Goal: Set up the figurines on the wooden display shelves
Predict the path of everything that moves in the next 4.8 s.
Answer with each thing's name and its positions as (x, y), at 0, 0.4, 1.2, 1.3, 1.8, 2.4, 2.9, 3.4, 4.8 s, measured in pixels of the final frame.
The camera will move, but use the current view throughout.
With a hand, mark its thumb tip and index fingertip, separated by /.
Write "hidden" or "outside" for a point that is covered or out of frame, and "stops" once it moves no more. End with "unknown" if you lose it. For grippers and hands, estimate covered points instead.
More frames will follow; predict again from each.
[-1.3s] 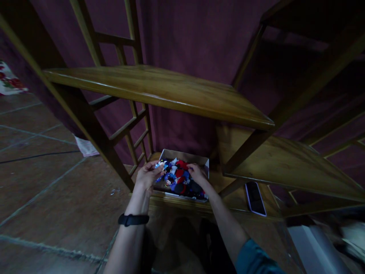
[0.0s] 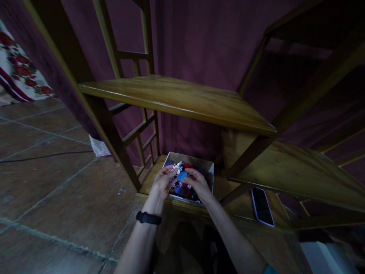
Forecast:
small blue and white figurine: (178, 167) (183, 171) (190, 170) (192, 170) (190, 171) (190, 171) (191, 172) (191, 171) (187, 176)
left hand: (179, 170)/(175, 167) (188, 174)/(184, 170) (186, 173)/(183, 169) (186, 172)/(184, 170) (185, 172)/(183, 173) (185, 173)/(183, 173) (186, 175)/(182, 173) (187, 174)/(183, 171) (182, 180)/(180, 176)
right hand: (184, 178)/(185, 171) (184, 178)/(184, 169) (189, 174)/(189, 169) (190, 173)/(190, 168) (188, 175)/(189, 169) (188, 174)/(189, 169) (188, 175)/(189, 170) (189, 175)/(190, 169) (189, 178)/(185, 175)

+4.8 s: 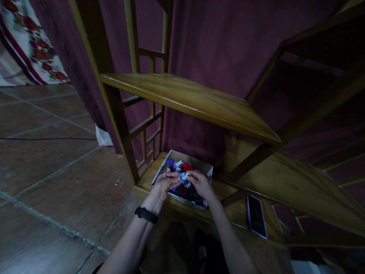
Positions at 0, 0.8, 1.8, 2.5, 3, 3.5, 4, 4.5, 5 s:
small blue and white figurine: (185, 176) (184, 176) (183, 172) (189, 176) (209, 209) outside outside outside outside
round blue figurine base: (182, 178) (182, 178) (184, 177) (185, 180) (203, 217) outside outside outside outside
left hand: (180, 179)/(179, 175) (181, 178)/(180, 173) (181, 176)/(180, 173) (188, 185)/(187, 176) (205, 235)/(203, 208) outside unknown
right hand: (188, 177)/(184, 174) (187, 177)/(183, 174) (187, 175)/(185, 173) (191, 181)/(190, 175) (207, 217)/(207, 207) outside/(241, 267) outside outside unknown

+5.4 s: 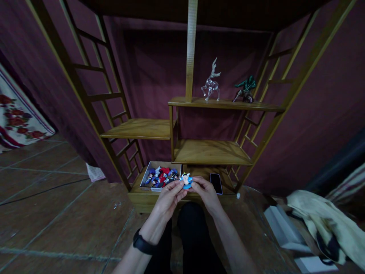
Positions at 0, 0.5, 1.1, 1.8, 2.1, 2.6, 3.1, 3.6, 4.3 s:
small blue and white figurine: (186, 179) (188, 178) (189, 177) (182, 171) (182, 171) (188, 175) (195, 181) (194, 181) (187, 172)
round blue figurine base: (188, 185) (189, 185) (184, 176) (183, 176) (184, 176) (185, 179) (189, 179) (189, 184) (190, 177)
left hand: (185, 184)/(184, 182) (187, 182)/(185, 181) (184, 182)/(185, 176) (180, 177)/(178, 174) (181, 178)/(180, 174) (185, 183)/(185, 175) (186, 188)/(190, 181) (188, 188)/(190, 180) (188, 180)/(186, 176)
right hand: (194, 184)/(190, 180) (193, 181)/(191, 179) (188, 182)/(188, 175) (189, 175)/(187, 172) (189, 177)/(188, 174) (190, 180)/(191, 176) (193, 186)/(195, 180) (192, 185)/(194, 180) (192, 180)/(193, 174)

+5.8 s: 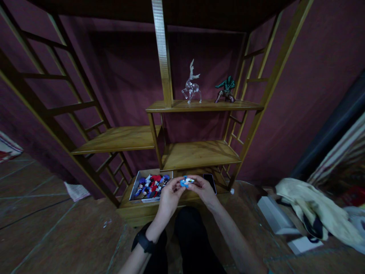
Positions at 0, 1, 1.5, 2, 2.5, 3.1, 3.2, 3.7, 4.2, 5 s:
small blue and white figurine: (188, 180) (200, 171) (214, 165) (218, 160) (221, 149) (223, 147) (225, 148) (229, 149) (229, 149) (232, 150)
round blue figurine base: (184, 184) (203, 176) (214, 170) (218, 165) (222, 154) (223, 152) (224, 152) (229, 153) stops
left hand: (187, 188)/(185, 179) (202, 175)/(201, 172) (217, 168)/(215, 166) (224, 164)/(221, 161) (227, 152)/(223, 151) (228, 151)/(224, 150) (229, 151)/(225, 150) (231, 152)/(229, 150) (232, 152)/(229, 149) (234, 153)/(232, 152)
right hand: (189, 187)/(187, 178) (207, 179)/(206, 170) (221, 173)/(216, 166) (225, 165)/(223, 159) (236, 172)/(233, 169) (241, 176)/(237, 174) (240, 178)/(236, 177) (246, 191)/(243, 190) (246, 192)/(243, 192) (244, 194)/(240, 193)

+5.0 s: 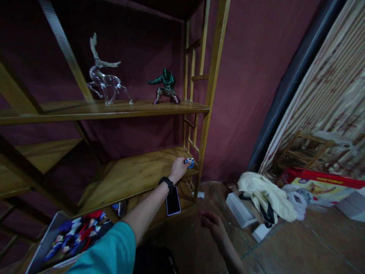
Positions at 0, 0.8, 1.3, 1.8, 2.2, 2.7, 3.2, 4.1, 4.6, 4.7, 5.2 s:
round blue figurine base: hidden hidden hidden hidden hidden hidden hidden (66, 241) (50, 246) (41, 244) (12, 256)
left hand: (191, 164)/(189, 163) (185, 170)/(186, 161) (116, 248)/(127, 239) (12, 263)/(9, 261) outside outside outside (1, 262)/outside unknown
right hand: (202, 217)/(200, 215) (196, 230)/(193, 227) (152, 239)/(152, 237) (79, 244)/(75, 246) (56, 250)/(47, 246) (74, 237)/(68, 237) (71, 243)/(67, 240) (65, 243)/(64, 242) (55, 240)/(65, 237) (63, 233)/(68, 233) (85, 250)/(75, 262)

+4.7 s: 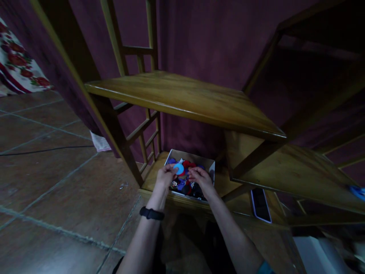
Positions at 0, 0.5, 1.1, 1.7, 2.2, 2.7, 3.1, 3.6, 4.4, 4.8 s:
round blue figurine base: (179, 169) (162, 164) (160, 164) (162, 164) (164, 164) (165, 164) (164, 164) (169, 165) (173, 166) (180, 167)
left hand: (179, 169)/(177, 167) (162, 166)/(161, 162) (161, 165)/(160, 162) (161, 166)/(160, 163) (163, 166)/(161, 163) (165, 166)/(163, 163) (164, 166)/(162, 163) (168, 166)/(166, 164) (173, 167)/(172, 164) (181, 168)/(180, 164)
right hand: (192, 170)/(190, 172) (193, 191)/(186, 195) (195, 184)/(192, 173) (198, 176)/(193, 171) (194, 179)/(186, 175) (193, 190)/(186, 186) (189, 179)/(187, 182) (191, 174)/(191, 172) (190, 170)/(189, 166) (190, 171)/(190, 165)

